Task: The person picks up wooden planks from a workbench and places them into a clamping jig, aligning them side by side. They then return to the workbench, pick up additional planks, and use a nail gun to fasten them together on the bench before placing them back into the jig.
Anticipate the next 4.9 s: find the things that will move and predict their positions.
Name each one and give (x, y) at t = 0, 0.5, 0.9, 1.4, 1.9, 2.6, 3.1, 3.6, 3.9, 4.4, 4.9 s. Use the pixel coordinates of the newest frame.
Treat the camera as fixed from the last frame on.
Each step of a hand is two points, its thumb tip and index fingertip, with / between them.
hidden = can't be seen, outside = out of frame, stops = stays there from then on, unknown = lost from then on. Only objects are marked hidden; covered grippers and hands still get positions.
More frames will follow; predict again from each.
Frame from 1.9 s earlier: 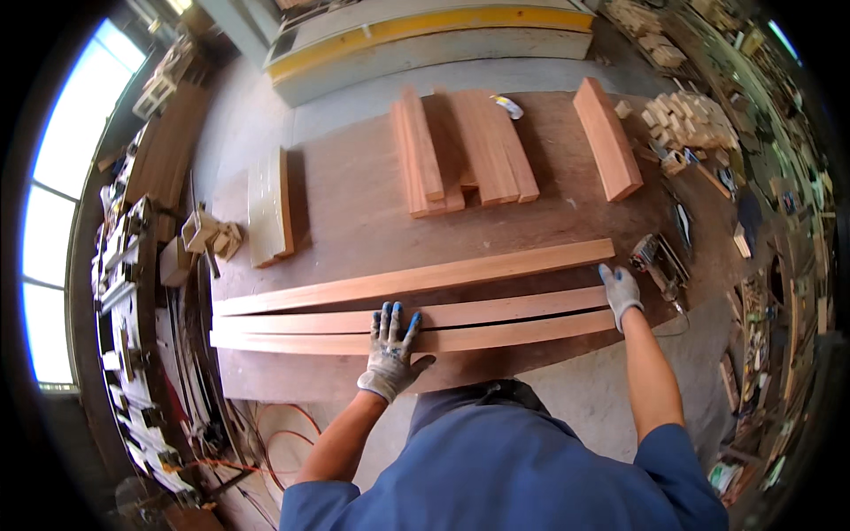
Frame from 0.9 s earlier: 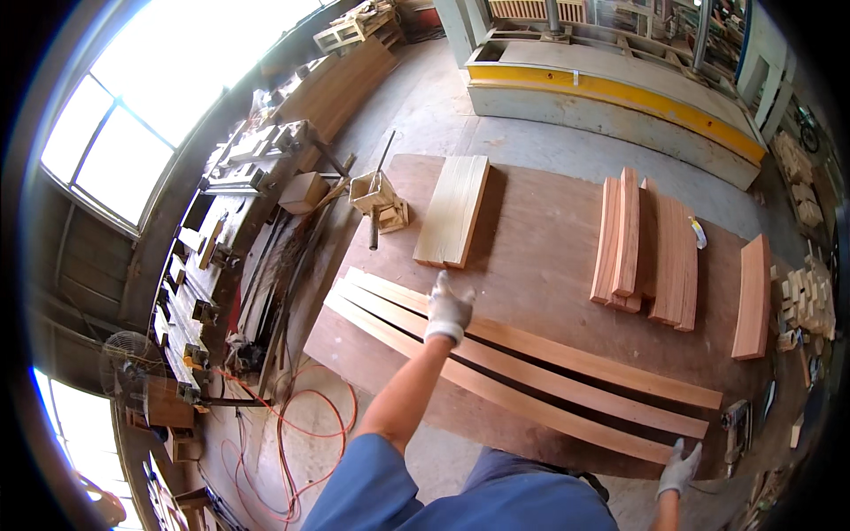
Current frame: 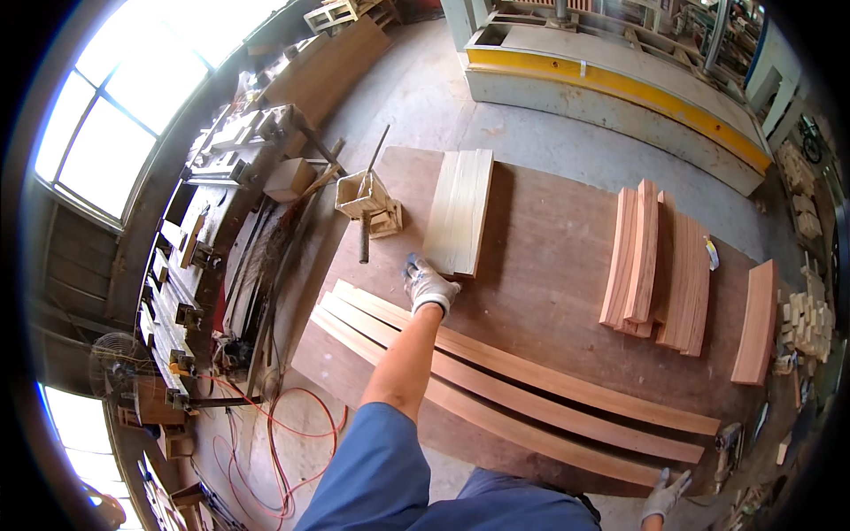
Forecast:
short wooden plank: (438, 212) (446, 211) (487, 233) (473, 235) (659, 333) (686, 508) (654, 482) (653, 480) stops
short wooden plank: (457, 212) (464, 212) (507, 233) (498, 233) stops
short wooden plank: (475, 214) (483, 214) (530, 234) stops
left hand: (461, 286)/(411, 256) (470, 280)/(427, 255) (514, 308)/(479, 282) (488, 296)/(472, 290) (598, 446)/(605, 407) (647, 505)/(679, 480) (624, 472)/(642, 452) stops
right hand: (668, 473)/(691, 471) (666, 473)/(689, 471) (665, 472)/(688, 471) (663, 466)/(688, 465) (632, 448)/(652, 422) (669, 501)/(689, 483) (664, 491)/(685, 467) (648, 495)/(666, 474) stops

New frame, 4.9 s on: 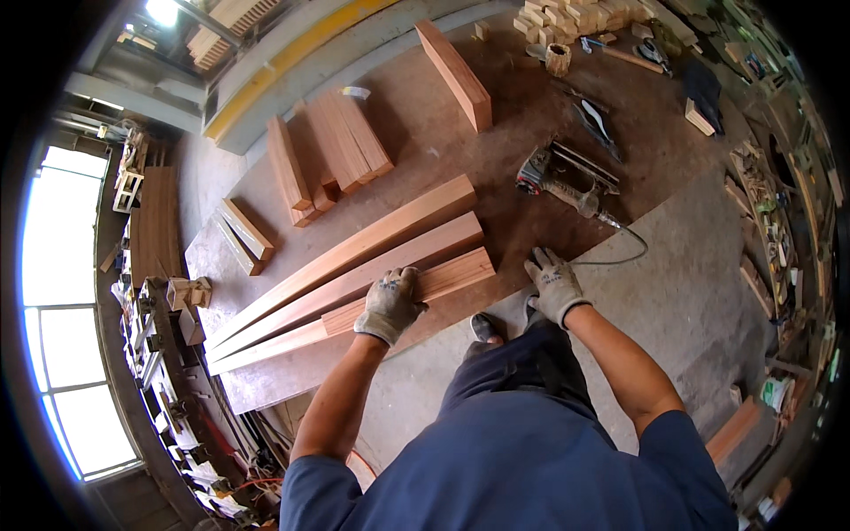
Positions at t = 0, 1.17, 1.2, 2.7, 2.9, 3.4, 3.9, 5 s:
grey pneumatic nail gun: (562, 178) (555, 175) (554, 176) (538, 247) (538, 247) (538, 248) (539, 247) (587, 241)
left hand: (424, 307)/(414, 271) (475, 283)/(474, 255) (475, 283)/(473, 255) (480, 282)/(478, 251) (481, 280)/(478, 251) (480, 278)/(478, 251) (479, 279)/(478, 251) (464, 292)/(449, 243)
right hand: (533, 298)/(529, 262) (562, 211)/(558, 175) (562, 209)/(558, 174) (549, 264)/(546, 265) (549, 266)/(546, 266) (553, 270)/(540, 260) (555, 270)/(546, 265) (592, 263)/(579, 243)

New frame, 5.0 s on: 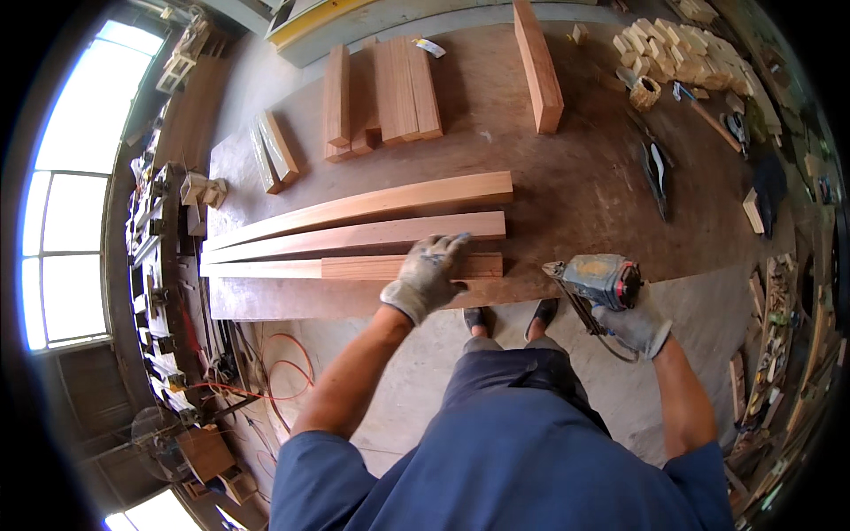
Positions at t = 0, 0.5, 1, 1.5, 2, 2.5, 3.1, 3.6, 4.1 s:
long reddish wooden plank: (320, 269) (337, 276) (396, 273) (385, 273) stops
short wooden plank: (410, 267) (443, 270) (547, 259) (559, 259) (561, 256) (558, 256) (561, 255) stops
grey pneumatic nail gun: (600, 287) (620, 296) (622, 260) (448, 217) (362, 244) (361, 252) (369, 253) (369, 257) (372, 262)
left hand: (466, 284)/(468, 233) (436, 274)/(442, 256) (543, 257)/(545, 243) (538, 256)/(540, 248) (543, 238)/(547, 240) (543, 249)/(544, 244) (549, 247)/(546, 241) stops
right hand: (596, 308)/(592, 283) (623, 313)/(624, 292) (645, 280)/(652, 264) (538, 229)/(534, 196) (447, 239)/(459, 220) (441, 239)/(456, 226) (445, 235)/(460, 223) (444, 241)/(461, 220) (445, 244)/(459, 224)

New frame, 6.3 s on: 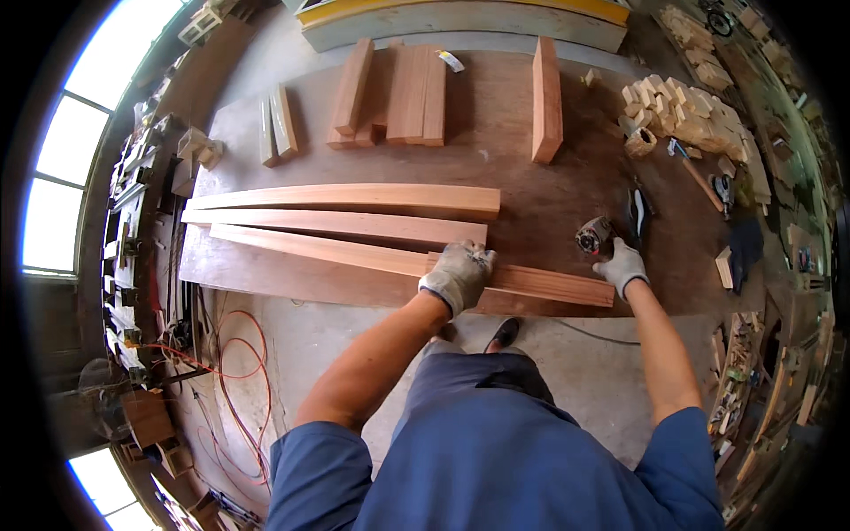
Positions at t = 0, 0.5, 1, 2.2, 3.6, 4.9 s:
long reddish wooden plank: (409, 263) (372, 256) (298, 259) (250, 246) stops
long pinkish wooden plank: (325, 222) (325, 222) (325, 222) (318, 235) (325, 245) (343, 225)
short wooden plank: (525, 280) (508, 279) (392, 275) (318, 262) stops
short wooden plank: (267, 130) (267, 130) (267, 130) (267, 130) (265, 125) (463, 237)
left hand: (477, 275)/(486, 260) (465, 282)/(468, 255) (352, 266)/(353, 250) (283, 169)/(267, 166) (287, 153)/(286, 157) (504, 303)/(521, 253)
right hand: (598, 266)/(615, 241) (592, 280)/(606, 265) (467, 303)/(484, 265) (535, 278)/(542, 259) (528, 281)/(533, 267) (538, 299)/(549, 267)

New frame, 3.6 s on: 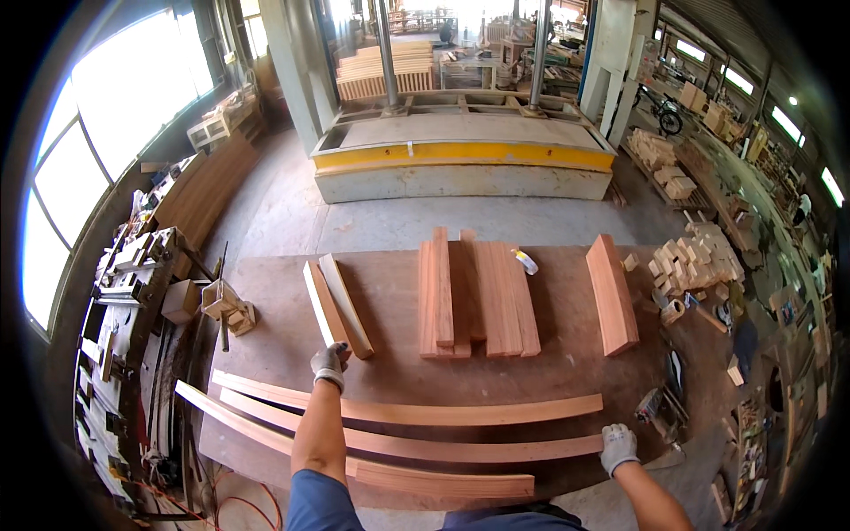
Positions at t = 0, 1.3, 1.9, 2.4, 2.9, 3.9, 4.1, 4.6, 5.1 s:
long pinkish wooden plank: (405, 449) (487, 453) stops
short wooden plank: (323, 307) (616, 448) (571, 444) (563, 446) (562, 446) (571, 447) (569, 447) stops
grey pneumatic nail gun: (661, 412) (661, 412) (661, 412) (661, 412) (661, 412) (659, 412) (675, 413) (661, 426) (653, 430)
left hand: (344, 341)/(340, 344) (624, 477)/(639, 442) (557, 457)/(559, 432) (548, 460)/(551, 436) (548, 460)/(552, 431) (593, 453)/(598, 432) stops
right hand: (603, 450)/(607, 438) (639, 465)/(646, 441) (617, 444)/(614, 422) (607, 450)/(605, 429) (605, 448)/(608, 425) (651, 433)/(656, 408) (664, 435)/(665, 419) (653, 446)/(647, 441) (646, 448)/(642, 445)

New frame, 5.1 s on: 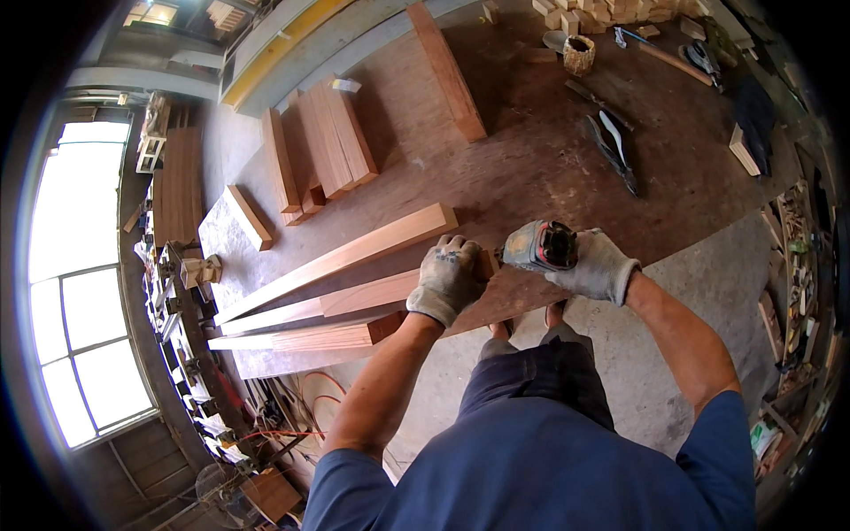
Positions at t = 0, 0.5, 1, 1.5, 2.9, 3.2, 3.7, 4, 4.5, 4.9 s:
grey pneumatic nail gun: (542, 248) (539, 248) (539, 247) (540, 247) (699, 195) (700, 131) (705, 155) (713, 166) (681, 129) (681, 130)
left hand: (480, 275)/(477, 252) (480, 273)/(478, 253) (481, 274)/(479, 255) (480, 271)/(478, 255) (495, 274)/(474, 220) (626, 230)/(613, 183) (674, 224)/(665, 214) (685, 226)/(675, 219) (655, 209)/(634, 219) (660, 204)/(649, 216)
right hand: (553, 273)/(554, 264) (551, 271)/(550, 261) (550, 271)/(552, 261) (551, 272)/(550, 262) (681, 199)/(685, 202) (697, 126)/(690, 131) (692, 155)/(682, 163) (704, 163)/(695, 169) (670, 129)/(668, 138) (726, 75)/(729, 82)

